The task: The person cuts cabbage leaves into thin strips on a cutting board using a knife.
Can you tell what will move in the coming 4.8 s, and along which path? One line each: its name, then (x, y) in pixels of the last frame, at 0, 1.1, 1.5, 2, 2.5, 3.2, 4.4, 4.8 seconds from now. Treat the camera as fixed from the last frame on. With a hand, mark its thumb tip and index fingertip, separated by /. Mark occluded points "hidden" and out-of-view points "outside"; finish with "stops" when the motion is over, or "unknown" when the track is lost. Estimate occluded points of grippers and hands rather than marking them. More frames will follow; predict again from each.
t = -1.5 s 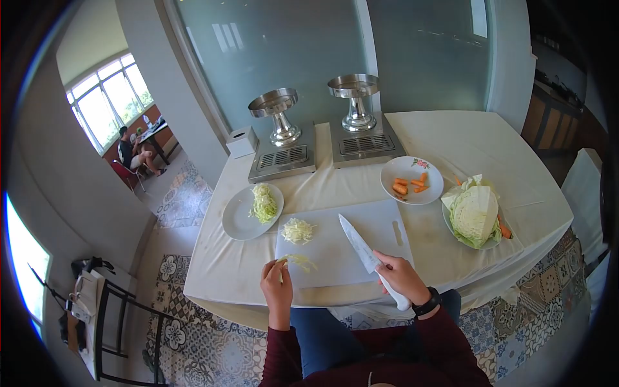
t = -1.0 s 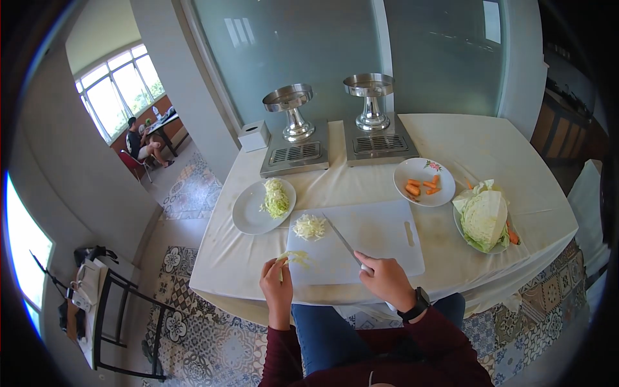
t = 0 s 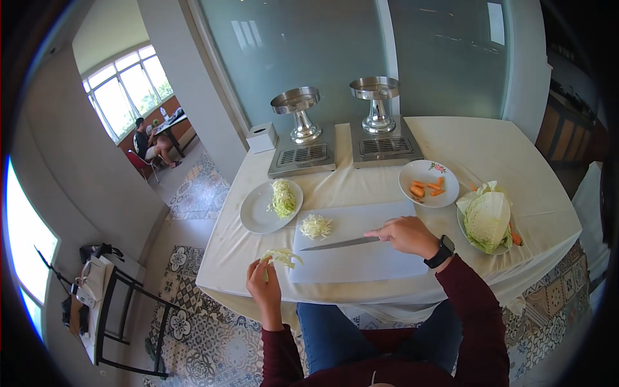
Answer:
white-handled kitchen knife: (360, 241) (355, 228) (368, 216) (359, 218) (359, 225) (366, 226) (421, 262) (434, 250)
long cabbage leaf strip: (279, 255) (286, 272) (346, 237) stops
short cabbage leaf strip: (293, 258) (297, 274) (358, 248) (377, 271) (377, 271) (377, 271) (367, 251) (373, 250)
left hand: (269, 264)/(268, 257) (274, 278)/(274, 271) (347, 253)/(346, 244) (329, 230)/(324, 222) (300, 218)/(299, 218) (310, 220)/(308, 220) (358, 258)/(356, 253) (369, 255)/(371, 247)
right hand: (390, 236)/(370, 238) (378, 222)/(363, 219) (394, 218)/(375, 210) (394, 222)/(378, 220) (385, 226)/(370, 219) (389, 229)/(378, 220) (437, 280)/(434, 265) (437, 265)/(435, 249)

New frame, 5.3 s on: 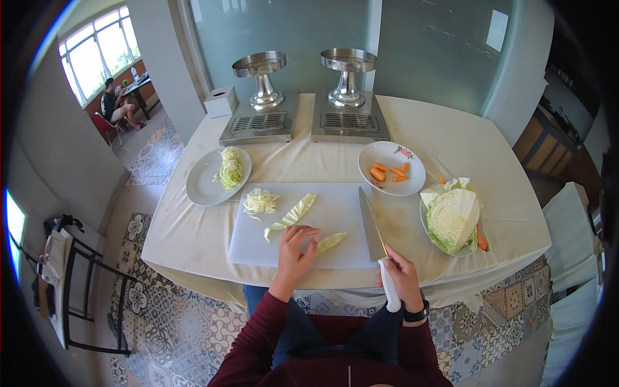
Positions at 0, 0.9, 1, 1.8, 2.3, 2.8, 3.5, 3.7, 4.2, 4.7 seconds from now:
white-handled kitchen knife: (377, 248) (378, 249) (377, 252) (370, 273) (360, 275) (360, 273) (361, 277) (356, 262) (361, 275) (358, 270)
left hand: (317, 241)/(317, 232) (300, 236)/(306, 226) (305, 242)/(310, 232) (327, 247)/(328, 239) (339, 241)/(340, 237) stops
right hand: (384, 261)/(384, 245) (380, 266)/(385, 245) (380, 267)/(385, 245) (376, 301)/(378, 271) (365, 301)/(365, 272) (364, 302)/(362, 274) (367, 304)/(367, 276) (361, 288)/(359, 262) (368, 308)/(366, 279) (365, 295)/(362, 267)

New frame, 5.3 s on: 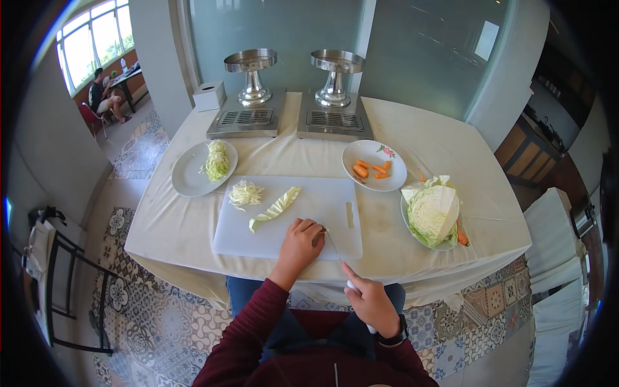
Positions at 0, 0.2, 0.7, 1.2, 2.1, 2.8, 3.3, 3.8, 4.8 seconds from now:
white-handled kitchen knife: (341, 261) (344, 265) (337, 254) (342, 260) (340, 260) (341, 261) (333, 252) (345, 253) (355, 264)
left hand: (320, 236)/(321, 231) (321, 237)/(321, 231) (321, 237)/(321, 232) (319, 234)/(318, 229) (318, 236)/(319, 232) (318, 236)/(318, 231) (317, 235)/(317, 232) (320, 233)/(318, 228) (308, 212)/(309, 206)
right hand: (347, 291)/(345, 262) (349, 294)/(347, 266) (343, 279)/(340, 252) (350, 292)/(347, 264) (347, 288)/(344, 259) (348, 289)/(344, 260) (341, 280)/(336, 253) (354, 286)/(346, 256) (368, 298)/(363, 271)

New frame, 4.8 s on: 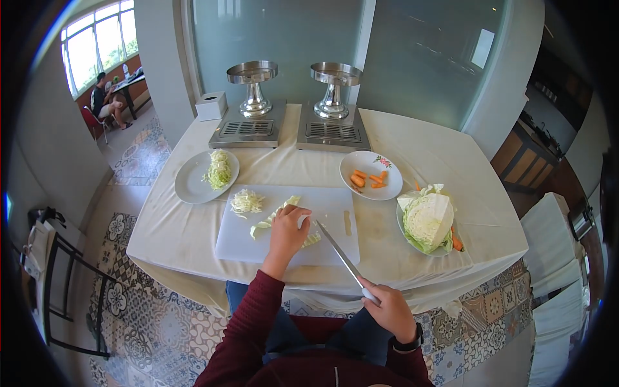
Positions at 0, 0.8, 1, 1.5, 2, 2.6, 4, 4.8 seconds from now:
white-handled kitchen knife: (352, 269) (351, 267) (346, 270) (343, 273) (356, 253) (352, 266) (340, 269) (344, 270)
left hand: (307, 219)/(308, 214) (315, 243)/(313, 234) (316, 243)/(315, 234) (307, 241)/(306, 237) (315, 239)/(314, 234) stops
right hand: (365, 301)/(360, 276) (362, 297)/(360, 272) (356, 299)/(353, 272) (353, 298)/(348, 270) (364, 278)/(359, 253) (363, 297)/(358, 269) (348, 297)/(344, 271) (356, 303)/(352, 277)

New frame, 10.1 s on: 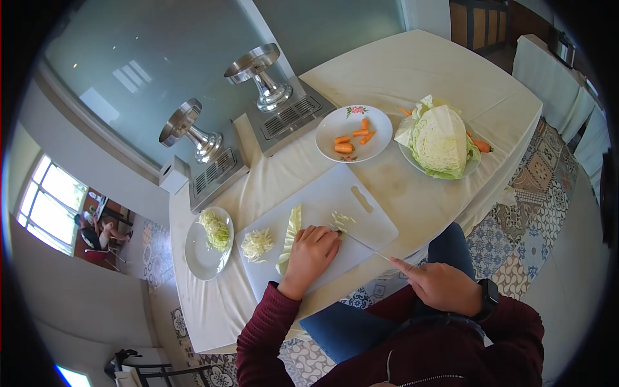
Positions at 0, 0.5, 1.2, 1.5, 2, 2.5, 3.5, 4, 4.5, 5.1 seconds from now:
white-handled kitchen knife: (382, 255) (378, 251) (370, 248) (376, 250) (361, 238) (351, 225) (353, 235) stops
short cabbage leaf strip: (338, 234) (338, 234) (336, 244) (339, 240) (336, 239) (331, 232) (322, 228) stops
white plastic cutting board: (315, 230) (315, 230) (315, 230) (315, 230) (315, 230) (307, 228) stops
left hand: (336, 243)/(337, 237) (336, 244)/(337, 237) (344, 250)/(335, 238) (350, 262)/(336, 237) (351, 262)/(337, 235) (346, 254)/(332, 227) (322, 235)/(321, 222) stops
right hand: (414, 285)/(394, 257) (412, 279)/(391, 252) (399, 276)/(380, 249) (406, 278)/(388, 250) (386, 264)/(368, 236) (374, 249)/(358, 224) (380, 259)/(360, 233) (380, 259)/(360, 234) (376, 256)/(355, 230) (382, 258)/(360, 232)

